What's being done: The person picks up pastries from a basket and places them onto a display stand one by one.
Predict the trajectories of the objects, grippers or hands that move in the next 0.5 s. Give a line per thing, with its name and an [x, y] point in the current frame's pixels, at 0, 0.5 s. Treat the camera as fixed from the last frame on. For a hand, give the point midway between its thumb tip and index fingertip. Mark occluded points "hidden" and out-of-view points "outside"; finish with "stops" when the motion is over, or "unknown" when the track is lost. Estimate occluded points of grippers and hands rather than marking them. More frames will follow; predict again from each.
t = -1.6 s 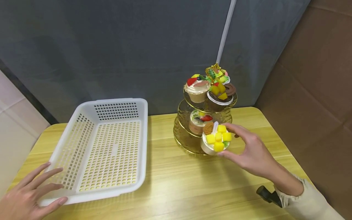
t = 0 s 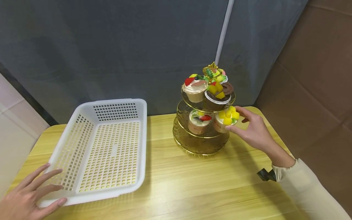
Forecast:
right hand: [222, 116] [215, 113]

